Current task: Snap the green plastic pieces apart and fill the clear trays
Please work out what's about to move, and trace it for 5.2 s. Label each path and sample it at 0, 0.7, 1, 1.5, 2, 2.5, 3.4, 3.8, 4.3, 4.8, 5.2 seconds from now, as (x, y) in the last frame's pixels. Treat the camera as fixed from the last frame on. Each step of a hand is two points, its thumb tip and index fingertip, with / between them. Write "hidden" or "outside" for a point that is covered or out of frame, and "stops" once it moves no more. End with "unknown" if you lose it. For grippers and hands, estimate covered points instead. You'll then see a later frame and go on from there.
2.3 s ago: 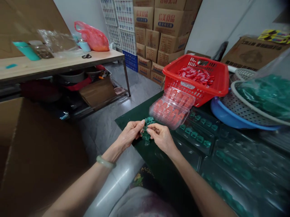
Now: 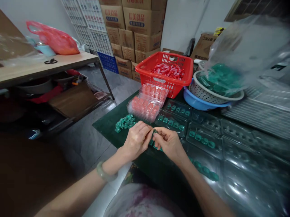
small green plastic square: (155, 132) (164, 133) (166, 134) (181, 144) (221, 143) (220, 144) hidden hidden hidden hidden hidden
left hand: (153, 133)/(156, 133) (161, 136)/(164, 135) (164, 131)/(164, 137) (183, 145)/(178, 148) (162, 132)/(159, 130) (142, 122)/(141, 121) (117, 123)/(121, 120) (113, 119)/(117, 115) (120, 124)/(122, 121) (122, 134)/(125, 131) (120, 131)/(120, 127)
right hand: (155, 134)/(151, 132) (163, 137)/(159, 132) (165, 140)/(163, 128) (181, 149)/(178, 144) (223, 145)/(220, 142) (217, 145)/(215, 144) (137, 129)/(133, 125) (145, 125)/(142, 122) (142, 128)/(144, 130) (135, 129)/(134, 131) (127, 130)/(127, 127)

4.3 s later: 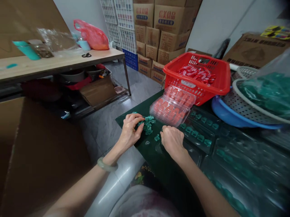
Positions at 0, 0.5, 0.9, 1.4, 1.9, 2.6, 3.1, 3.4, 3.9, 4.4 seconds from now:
cluster of green plastic pieces on a sprue: (146, 124) (146, 123) (145, 122) (140, 120) (150, 127) (148, 135) (157, 131) (155, 129) (151, 126) (150, 128)
small green plastic square: hidden hidden hidden hidden hidden (150, 126) (170, 123) (272, 154) (234, 128) (228, 129)
left hand: (143, 123)/(146, 120) (144, 133)/(148, 131) (141, 130)/(141, 126) (133, 128)/(137, 122) (144, 121)/(143, 120) (152, 121)/(153, 127) (164, 126)/(159, 132) unknown
right hand: (163, 132)/(164, 134) (156, 131)/(154, 132) (149, 131)/(148, 127) (146, 125)/(145, 125) (158, 127)/(156, 124) (153, 130)/(149, 122) (168, 124)/(166, 121) (264, 155)/(259, 149) (230, 129)/(228, 126) (225, 129)/(223, 130)

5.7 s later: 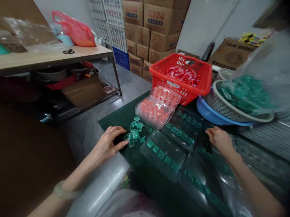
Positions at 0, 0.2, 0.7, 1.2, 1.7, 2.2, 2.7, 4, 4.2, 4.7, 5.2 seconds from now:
cluster of green plastic pieces on a sprue: (134, 132) (134, 132) (138, 128) (135, 136) (137, 134) (152, 135) (147, 128) (143, 127) stops
small green plastic square: hidden hidden hidden (141, 127) (151, 129) (176, 131) (234, 133) (227, 135) (223, 134) (222, 135) (220, 135)
left hand: (128, 141)/(128, 132) (132, 134)/(134, 131) (140, 130)/(139, 132) (142, 126)/(141, 131) (148, 128)/(150, 130) (161, 136)/(161, 134) (144, 124)/(144, 118) (131, 119)/(130, 118) (131, 121)/(130, 119) unknown
right hand: (208, 131)/(207, 132) (209, 133)/(212, 129) (170, 136)/(167, 131) (144, 132)/(141, 124) (149, 131)/(146, 126) (170, 132)/(170, 130) (226, 134)/(224, 131) (222, 134)/(220, 132) (218, 134)/(216, 131) (219, 133)/(216, 130) (218, 136)/(214, 132)

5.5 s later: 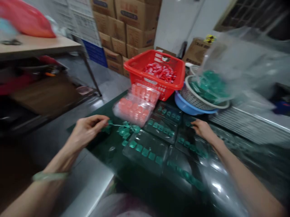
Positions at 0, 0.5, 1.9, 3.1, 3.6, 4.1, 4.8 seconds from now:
cluster of green plastic pieces on a sprue: (123, 129) (123, 129) (110, 130) (121, 138) (119, 135) (128, 128) (117, 127)
small green plastic square: hidden hidden hidden (103, 134) (110, 133) (144, 132) (156, 155)
left hand: (110, 122)/(111, 121) (101, 125)/(104, 122) (103, 128)/(106, 133) (116, 132)/(116, 134) (121, 125)/(119, 127) (122, 130)/(122, 130) (154, 149)/(149, 154)
right hand: (194, 127)/(190, 125) (192, 127)/(193, 120) (114, 136)/(115, 122) (122, 133)/(122, 131) (124, 134)/(125, 136) (154, 132)/(154, 133) (153, 145)/(150, 146)

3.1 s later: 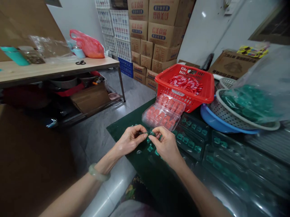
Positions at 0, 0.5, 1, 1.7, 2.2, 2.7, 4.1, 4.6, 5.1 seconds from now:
cluster of green plastic pieces on a sprue: (150, 141) (149, 138) (156, 133) (147, 130) (147, 130) (147, 130) (147, 130) (147, 130) (143, 134)
small green plastic square: (150, 134) (153, 134) (179, 137) (181, 153) (185, 151) (194, 153) (227, 144) (232, 147) (232, 147)
left hand: (149, 135)/(147, 136) (153, 129)/(150, 130) (152, 134)/(152, 134) (188, 158)/(180, 161) (190, 158)/(185, 157) (198, 150)/(192, 155) (147, 124)/(144, 123) (151, 145)/(154, 140) (145, 132)/(146, 135)
right hand: (152, 136)/(152, 134) (155, 137)/(155, 139) (185, 140)/(184, 142) (183, 153)/(180, 155) (190, 152)/(185, 153) (199, 164)/(197, 150) (229, 144)/(228, 145) (197, 144)/(195, 138) (150, 140)/(148, 133)

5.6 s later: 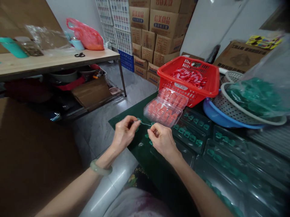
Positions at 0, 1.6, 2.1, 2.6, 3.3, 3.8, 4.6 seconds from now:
cluster of green plastic pieces on a sprue: (143, 124) (156, 125) (156, 125) (156, 125) (156, 125) (149, 127) (152, 133)
small green plastic square: (152, 127) (246, 164) (272, 147) (257, 145) (243, 148) stops
left hand: (142, 122)/(139, 123) (208, 156)/(207, 149) (195, 138)/(192, 136) unknown
right hand: (150, 130)/(150, 134) (208, 159)/(210, 154) (245, 142)/(246, 144) (239, 142)/(235, 142) (235, 143)/(237, 141) (172, 140)/(168, 136) (154, 135)/(155, 132)

